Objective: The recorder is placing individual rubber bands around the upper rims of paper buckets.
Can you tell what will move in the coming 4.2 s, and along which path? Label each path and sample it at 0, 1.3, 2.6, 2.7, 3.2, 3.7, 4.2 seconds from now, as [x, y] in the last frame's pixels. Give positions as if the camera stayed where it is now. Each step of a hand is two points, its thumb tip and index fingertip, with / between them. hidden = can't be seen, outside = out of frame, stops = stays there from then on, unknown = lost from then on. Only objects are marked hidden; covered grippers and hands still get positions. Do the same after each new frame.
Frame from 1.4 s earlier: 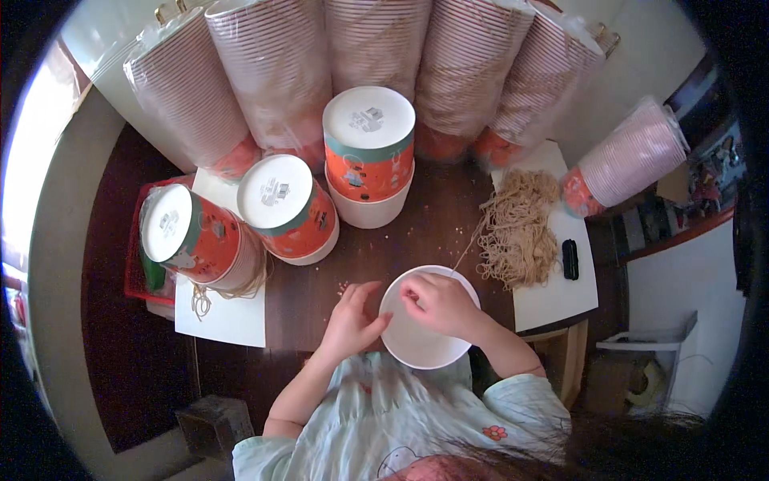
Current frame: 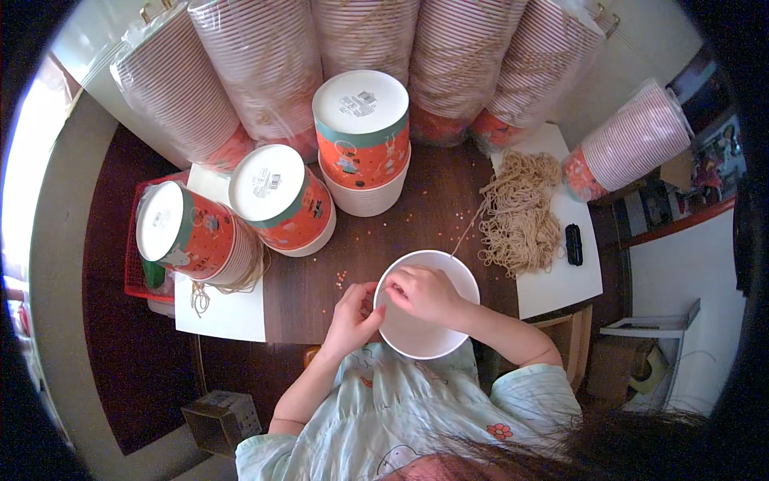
orange paper bucket with white interior: [427, 305] [425, 305] [419, 305] [420, 303] [425, 287] stops
piece of tan twine: [454, 253] [451, 252] [383, 286] [383, 284] [393, 281] [386, 282] [380, 288]
left hand: [382, 307]/[377, 287] [372, 299]/[373, 286] [376, 301]/[375, 294] [380, 299]/[378, 294] [380, 291]/[379, 290] [375, 289]/[374, 291] [368, 290]/[366, 289]
right hand: [391, 290]/[392, 284] [386, 293]/[389, 288] [388, 285]/[383, 280] [387, 278]/[382, 275] [407, 277]/[401, 279] [393, 288]/[392, 283] [383, 303]/[385, 296]

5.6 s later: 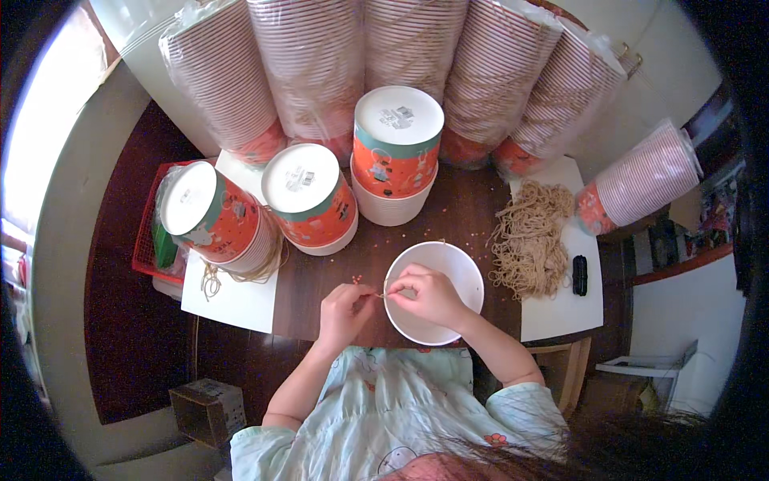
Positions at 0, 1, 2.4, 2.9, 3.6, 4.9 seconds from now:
piece of tan twine: [392, 293] [392, 290] [434, 262] [431, 264] stops

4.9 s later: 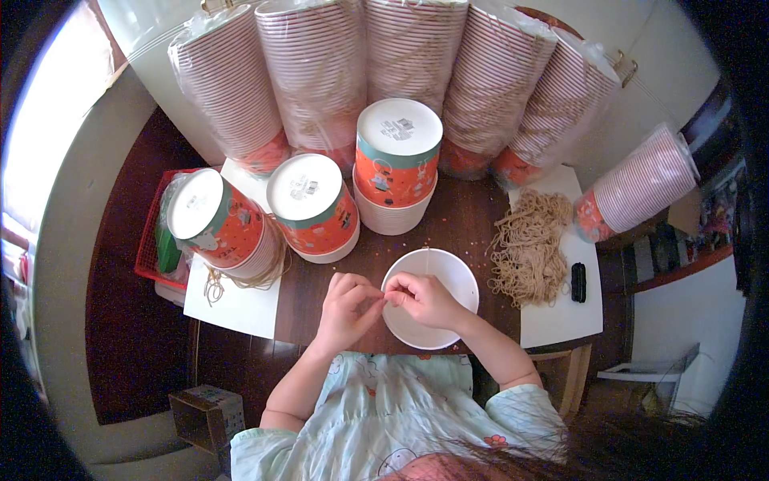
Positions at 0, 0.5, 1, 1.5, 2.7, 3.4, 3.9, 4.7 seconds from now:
orange paper bucket with white interior: [429, 298] [430, 299] [431, 299] [432, 300] [427, 304] [447, 280] [438, 281] [439, 284]
piece of tan twine: [427, 267] [398, 292] [402, 306] [407, 306] [497, 290] [446, 287] [460, 302] [464, 306]
left hand: [380, 305]/[377, 296] [374, 302]/[370, 295] [377, 311]/[374, 301] [377, 307]/[374, 304] [396, 313]/[395, 302] [402, 277]/[394, 272] [394, 303]/[385, 301] [398, 307]/[387, 305]
right hand: [389, 296]/[391, 291] [395, 291]/[401, 276] [399, 307]/[405, 297] [398, 303]/[405, 295] [492, 289]/[493, 282] [432, 288]/[429, 284] [407, 298]/[410, 295] [411, 295]/[415, 293]

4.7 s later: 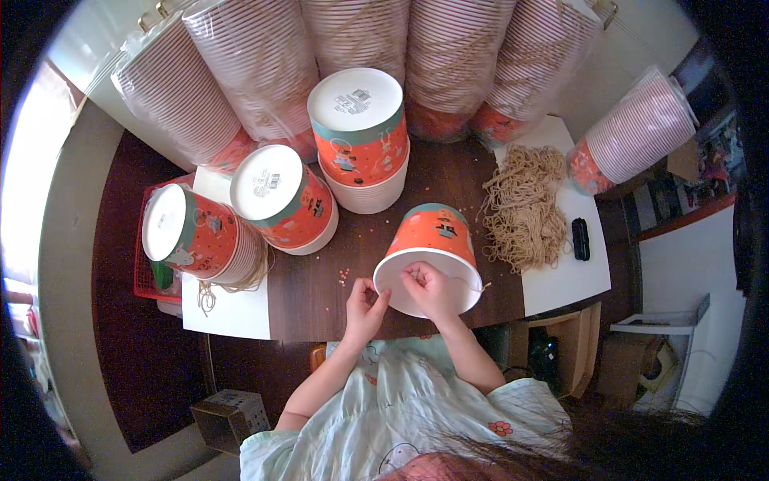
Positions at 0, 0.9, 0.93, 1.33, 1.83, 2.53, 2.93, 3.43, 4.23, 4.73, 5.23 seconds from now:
piece of tan twine: [459, 280] [456, 278] [455, 277] [455, 281] [455, 281] [455, 281] [455, 281] [456, 281] [455, 271] [439, 250] [444, 246]
right hand: [401, 275]/[405, 272] [395, 290]/[399, 287] [395, 291]/[399, 288] [393, 287]/[395, 280] [386, 288]/[390, 282] [388, 288]/[390, 282] [391, 289]/[393, 283] [393, 288]/[394, 281] [396, 288]/[398, 278] [408, 288]/[402, 271] [411, 289]/[405, 281]

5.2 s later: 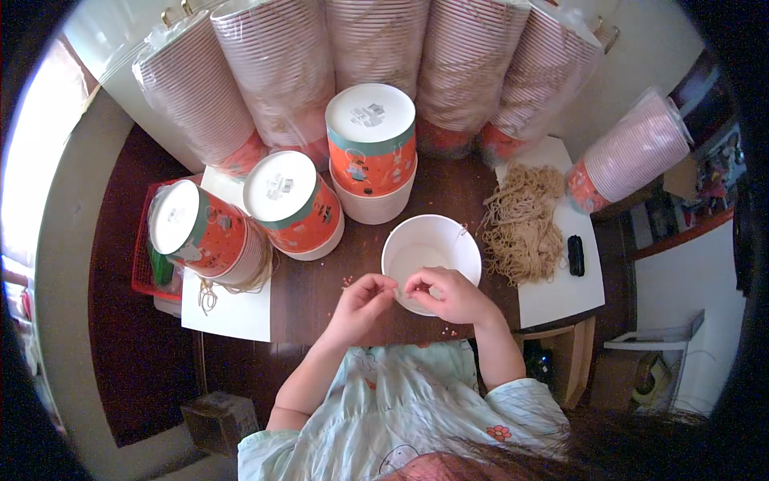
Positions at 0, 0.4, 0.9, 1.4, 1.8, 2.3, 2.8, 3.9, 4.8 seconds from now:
left hand: [391, 291]/[394, 283] [399, 294]/[400, 289] [384, 277]/[388, 271] [399, 292]/[399, 286] [393, 288]/[393, 286] [391, 291]/[388, 287] [388, 293]/[383, 285] [385, 297]/[388, 288] [386, 299]/[390, 299]
right hand: [415, 295]/[409, 287] [422, 293]/[417, 290] [421, 290]/[412, 283] [417, 289]/[411, 283] [412, 290]/[413, 283] [400, 311]/[402, 299] [398, 295]/[405, 274] [399, 294]/[407, 276] [399, 307]/[401, 290]

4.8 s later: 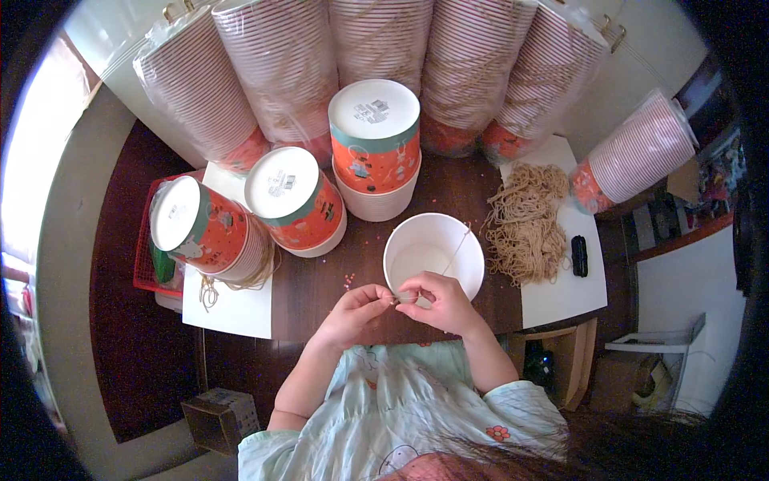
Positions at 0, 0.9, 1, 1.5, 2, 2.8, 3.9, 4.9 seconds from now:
piece of tan twine: [447, 266] [445, 267] [445, 267] [447, 267] [446, 262] [444, 264] [437, 279] [432, 264]
right hand: [400, 307]/[402, 289] [402, 294]/[404, 290] [401, 295]/[403, 291] [404, 291]/[405, 288] [404, 292]/[406, 287] [406, 296]/[407, 293] [450, 272]/[459, 263] [400, 303]/[403, 297]

